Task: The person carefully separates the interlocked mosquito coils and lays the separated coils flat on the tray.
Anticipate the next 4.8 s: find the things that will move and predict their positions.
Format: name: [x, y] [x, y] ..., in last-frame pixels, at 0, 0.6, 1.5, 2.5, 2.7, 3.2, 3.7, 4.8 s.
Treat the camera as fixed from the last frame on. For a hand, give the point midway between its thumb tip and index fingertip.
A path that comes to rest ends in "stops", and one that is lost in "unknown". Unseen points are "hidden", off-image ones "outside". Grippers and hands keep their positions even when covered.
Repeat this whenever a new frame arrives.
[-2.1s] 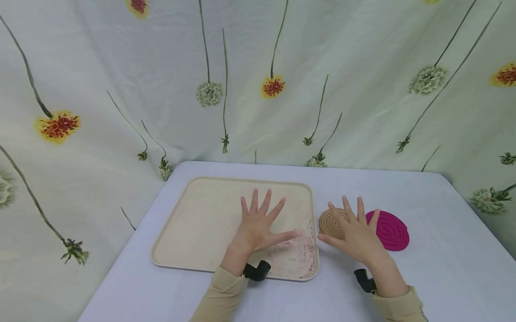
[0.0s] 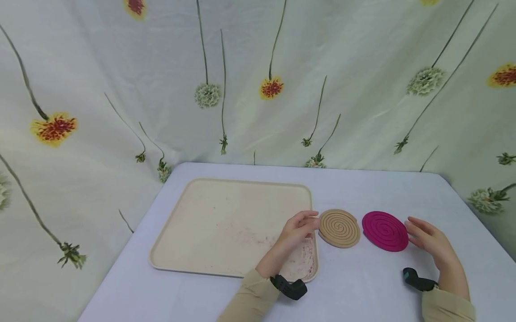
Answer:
magenta interlocked mosquito coil pair: [385, 231] [385, 231] [385, 231] [387, 227] [384, 220] [362, 208] [334, 200] [308, 199]
left hand: [307, 217] [341, 227] [365, 235] [364, 237] [360, 232] [334, 211] [302, 198] [278, 196]
right hand: [396, 220] [394, 221] [393, 222] [392, 219] [392, 213] [370, 205] [346, 201] [321, 199]

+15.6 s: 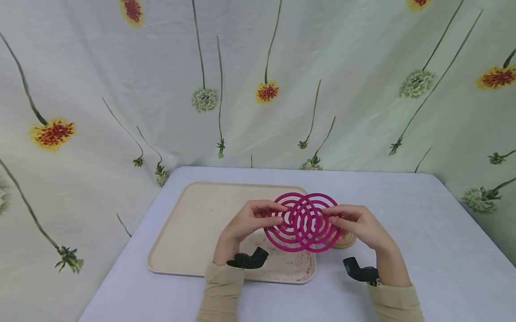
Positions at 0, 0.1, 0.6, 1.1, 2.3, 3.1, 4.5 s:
magenta interlocked mosquito coil pair: [302, 222] [301, 225] [300, 217] [302, 200] [305, 220] [309, 216] [307, 195]
left hand: [273, 213] [273, 216] [272, 206] [273, 191] [279, 208] [284, 205] [276, 186]
right hand: [316, 217] [315, 218] [306, 211] [309, 195] [310, 212] [314, 206] [316, 191]

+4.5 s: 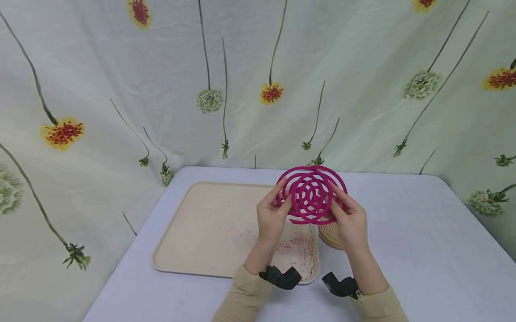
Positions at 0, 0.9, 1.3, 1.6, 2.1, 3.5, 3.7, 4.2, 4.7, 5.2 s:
magenta interlocked mosquito coil pair: [311, 195] [308, 214] [310, 215] [311, 218] [312, 211] [311, 227] [313, 216] [311, 213] [313, 225] [307, 196]
left hand: [280, 186] [287, 199] [287, 200] [287, 201] [287, 195] [287, 211] [283, 202] [282, 195] [284, 216] [275, 189]
right hand: [320, 192] [313, 206] [313, 207] [315, 209] [316, 201] [315, 211] [321, 203] [319, 212] [320, 218] [318, 192]

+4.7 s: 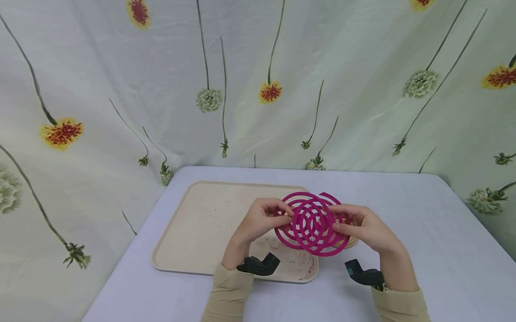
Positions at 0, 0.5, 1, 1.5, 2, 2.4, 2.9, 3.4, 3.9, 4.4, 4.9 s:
magenta interlocked mosquito coil pair: [312, 224] [306, 195] [310, 228] [309, 209] [311, 195] [310, 233] [310, 202] [320, 195] [317, 231] [313, 191] [315, 205]
left hand: [283, 215] [273, 188] [279, 216] [278, 197] [277, 191] [281, 221] [278, 193] [284, 190] [287, 219] [275, 184] [275, 192]
right hand: [319, 217] [317, 191] [314, 217] [314, 204] [319, 192] [315, 224] [319, 195] [325, 196] [320, 219] [325, 194] [325, 196]

